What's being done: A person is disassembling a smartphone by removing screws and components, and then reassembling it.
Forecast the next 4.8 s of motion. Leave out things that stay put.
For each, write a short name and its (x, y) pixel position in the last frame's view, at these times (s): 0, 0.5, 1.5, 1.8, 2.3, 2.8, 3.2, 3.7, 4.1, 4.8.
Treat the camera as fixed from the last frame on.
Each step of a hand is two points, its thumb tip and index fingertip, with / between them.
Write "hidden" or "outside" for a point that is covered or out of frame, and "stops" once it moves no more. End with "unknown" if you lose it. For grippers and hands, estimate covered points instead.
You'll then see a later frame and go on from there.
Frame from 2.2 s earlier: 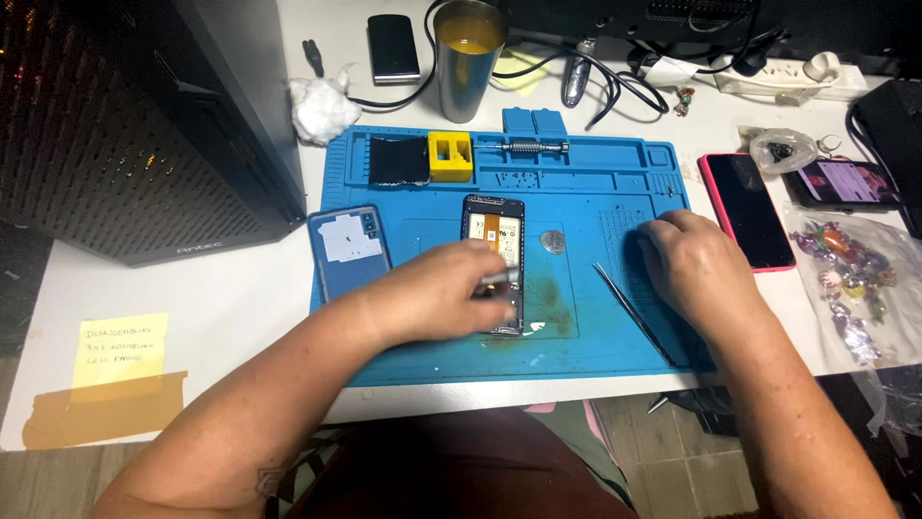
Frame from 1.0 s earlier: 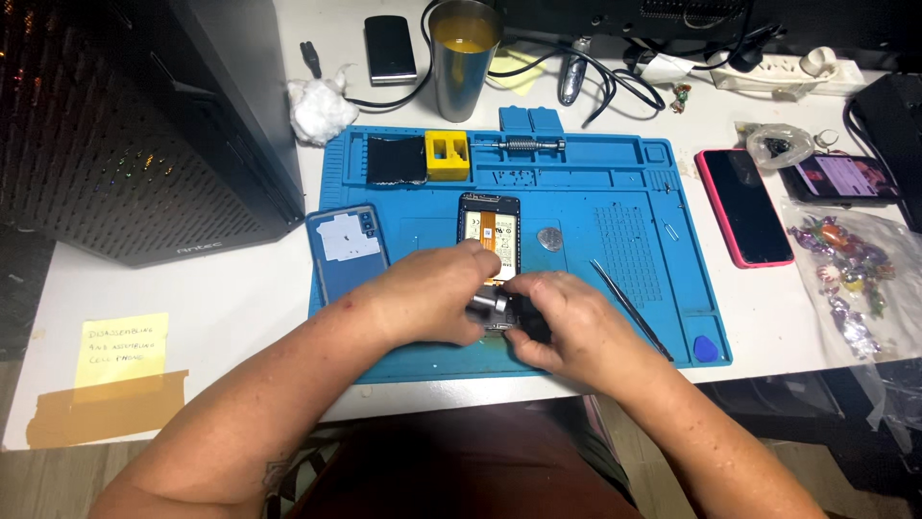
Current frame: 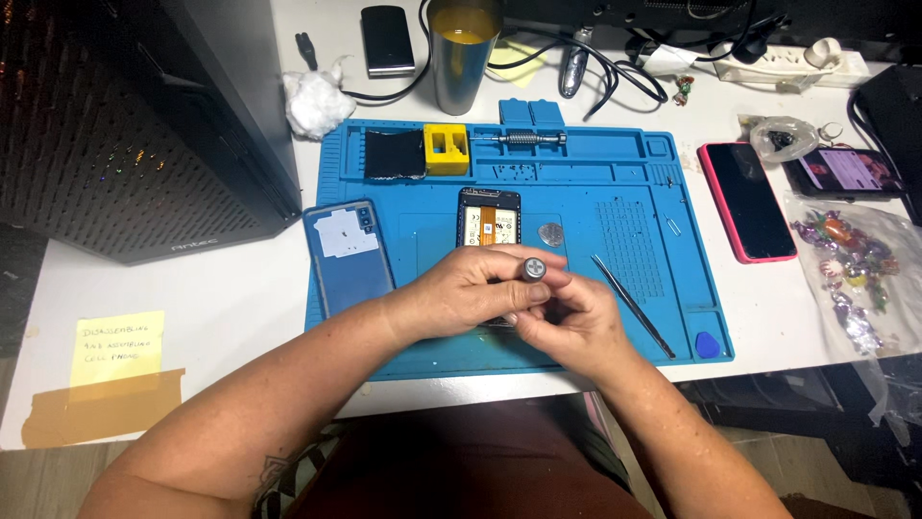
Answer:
opened smartphone body: (488, 242) (489, 242) (489, 218) (490, 229) (491, 231) (491, 228) (488, 216) (488, 213) (486, 274) (490, 256)
silver precision screwdriver: (532, 274) (530, 275) (515, 282) (521, 287) (520, 286) (528, 287) (523, 281) (518, 272) (503, 236) (487, 240)
left hand: (544, 286)/(551, 303) (544, 292)/(539, 312) (527, 319)/(507, 295) (522, 309)/(526, 300) (524, 317)/(532, 302) (530, 320)/(528, 297) (534, 322)/(513, 293) (535, 309)/(514, 285) (523, 248)/(525, 260) (492, 248)/(491, 265)
right hand: (508, 314)/(518, 300) (508, 312)/(517, 303) (490, 321)/(506, 303) (498, 318)/(506, 318) (495, 316)/(505, 317) (496, 316)/(501, 314) (493, 318)/(510, 306) (492, 317)/(511, 309) (498, 312)/(505, 294) (506, 322)/(503, 315)

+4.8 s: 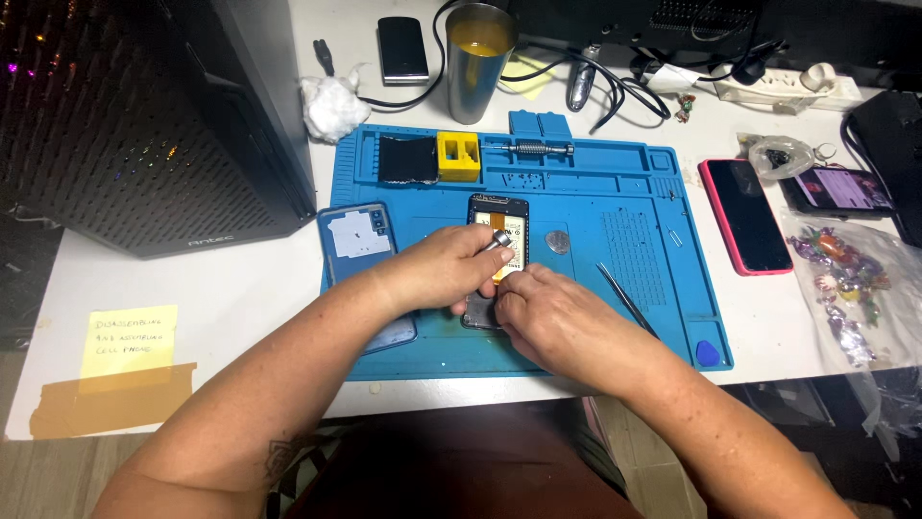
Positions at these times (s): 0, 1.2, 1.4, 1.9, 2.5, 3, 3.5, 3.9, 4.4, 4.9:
silver precision screwdriver: (497, 244) (511, 280) (513, 287) (518, 293) (431, 140) (393, 120) (419, 157) (510, 186) (572, 151) (560, 157)
black plastic motherboard cover: (480, 313) (480, 313) (480, 313) (514, 303) (471, 277) (427, 215) (437, 222) stops
left hand: (502, 251)/(500, 269) (476, 334)/(494, 293) (474, 322)/(497, 289) (491, 313)/(509, 292) (444, 144)/(447, 171) (389, 110)/(412, 122) (420, 120)/(426, 119) (515, 197)/(512, 177) (485, 225)/(499, 191) (482, 222)/(503, 190)
right hand: (512, 324)/(510, 318) (621, 250)/(626, 238) (613, 259)/(615, 240) (517, 322)/(516, 292) (499, 259)/(486, 244) (439, 179)/(421, 171) (450, 190)/(443, 174) (499, 227)/(507, 170) (556, 163)/(561, 143) (545, 172)/(549, 155)

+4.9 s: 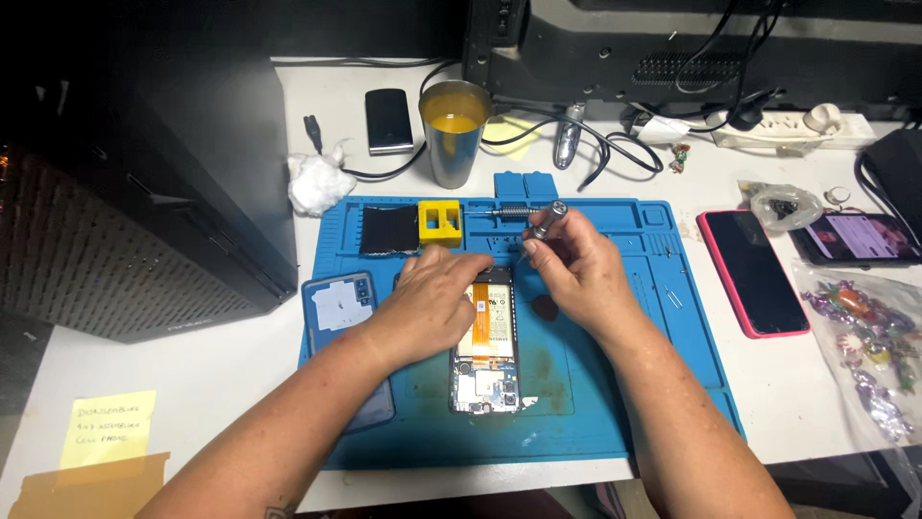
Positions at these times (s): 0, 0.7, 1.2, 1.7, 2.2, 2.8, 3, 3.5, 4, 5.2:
silver precision screwdriver: (542, 228) (535, 230) (531, 233) (529, 228) (524, 226) (541, 229) (532, 229) (525, 226) (518, 225) (519, 215)
left hand: (461, 300)/(486, 262) (457, 309)/(483, 263) (471, 281)/(488, 245) (526, 238)/(535, 217) (536, 241)/(547, 231) (542, 238)/(551, 226) (542, 244)/(532, 231) (535, 243)/(533, 230) (537, 243)/(527, 230) (530, 232)/(533, 218)
right hand: (527, 243)/(531, 226) (523, 244)/(530, 232) (518, 251)/(522, 251) (519, 251)/(512, 247) (516, 262)/(510, 261) (509, 256)/(510, 257) (511, 253)/(521, 242) (509, 255)/(516, 239) (504, 254)/(509, 235) (510, 244)/(507, 237)

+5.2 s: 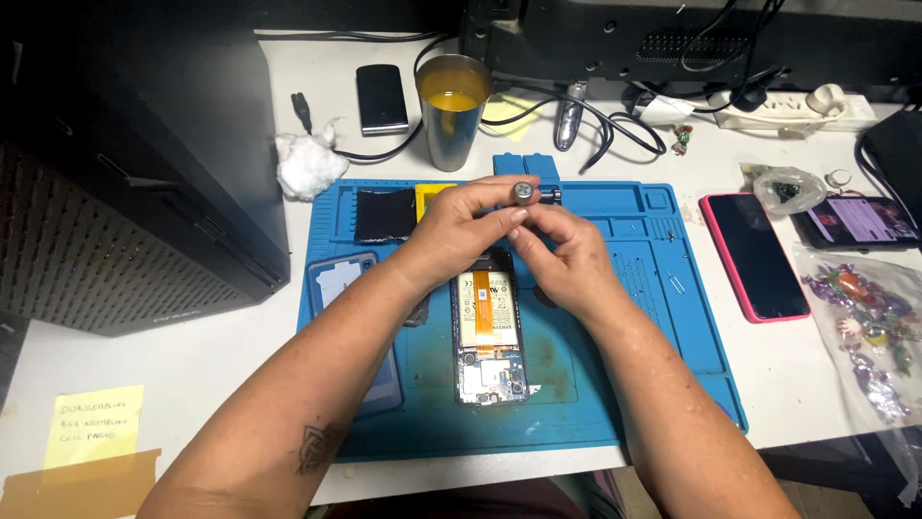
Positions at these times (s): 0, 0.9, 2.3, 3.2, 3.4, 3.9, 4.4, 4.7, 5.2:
opened smartphone body: (487, 326) (487, 326) (484, 339) (522, 283) (487, 306) (487, 315) (492, 331) stops
silver precision screwdriver: (520, 196) (514, 201) (583, 200) (608, 190) (602, 192) (573, 211) (577, 304) (579, 323) (571, 335)
left hand: (532, 213)/(535, 198) (530, 214)/(517, 206) (466, 306)/(526, 312) (499, 309)/(492, 287) (487, 312)/(481, 285) (478, 337)/(446, 277) (490, 320)/(498, 265) (535, 333)/(551, 308) (529, 333)/(548, 317)
right hand: (511, 226)/(507, 219) (511, 237)/(503, 222) (554, 217)/(556, 187) (577, 198)/(586, 172) (569, 204)/(578, 177) (542, 226)/(549, 196) (542, 338)/(549, 305) (541, 356)/(555, 314) (534, 362)/(546, 333)

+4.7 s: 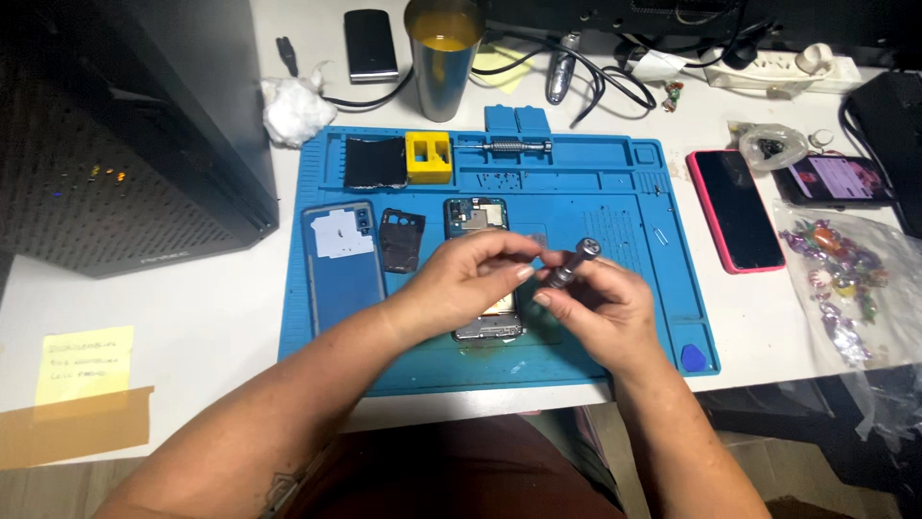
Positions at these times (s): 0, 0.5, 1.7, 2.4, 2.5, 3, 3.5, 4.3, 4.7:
opened smartphone body: (481, 268) (481, 268) (481, 233) (481, 232) (480, 230) (485, 269) stops
silver precision screwdriver: (568, 267) (559, 277) (545, 283) (553, 280) (548, 280) (530, 261) (492, 224) (510, 263) (505, 261)
left hand: (525, 273)/(541, 250) (519, 276)/(538, 261) (561, 308)/(552, 287) (553, 299)/(561, 287) (559, 302)/(551, 284) (548, 277)/(555, 268) (508, 237)/(514, 228) (516, 283)/(517, 276) (515, 288)/(516, 278)
right hand: (530, 298)/(544, 258) (524, 303)/(536, 275) (525, 313)/(540, 295) (522, 310)/(525, 301) (516, 316)/(532, 297) (524, 311)/(527, 288) (526, 327)/(511, 281) (558, 279)/(549, 253) (609, 262)/(610, 243)

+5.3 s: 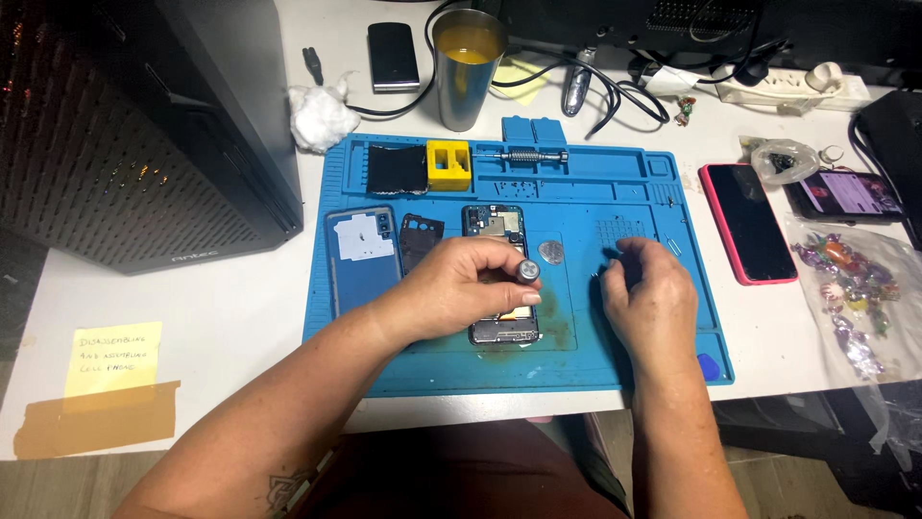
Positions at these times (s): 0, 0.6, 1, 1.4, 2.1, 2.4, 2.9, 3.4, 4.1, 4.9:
silver precision screwdriver: (524, 272) (525, 276) (517, 285) (507, 281) (526, 284) (524, 283) (516, 278) (517, 285) stops
dark metal tweezers: (602, 296) (602, 296) (602, 296) (621, 304) (687, 285) stops
left hand: (535, 296)/(535, 284) (535, 301)/(535, 289) (527, 309)/(521, 297) (526, 311)/(508, 295) (542, 314)/(504, 289) (528, 325)/(511, 295) (524, 326)/(506, 292) (515, 331)/(507, 304) (520, 332)/(507, 297) (524, 334)/(517, 302)
right hand: (618, 262)/(623, 244) (617, 263)/(623, 244) (617, 288)/(631, 268) (625, 314)/(630, 311) (501, 309)/(518, 265) (506, 294)/(497, 268) (495, 315)/(510, 277) (507, 315)/(507, 267) (497, 318)/(499, 288) (500, 321)/(497, 271)

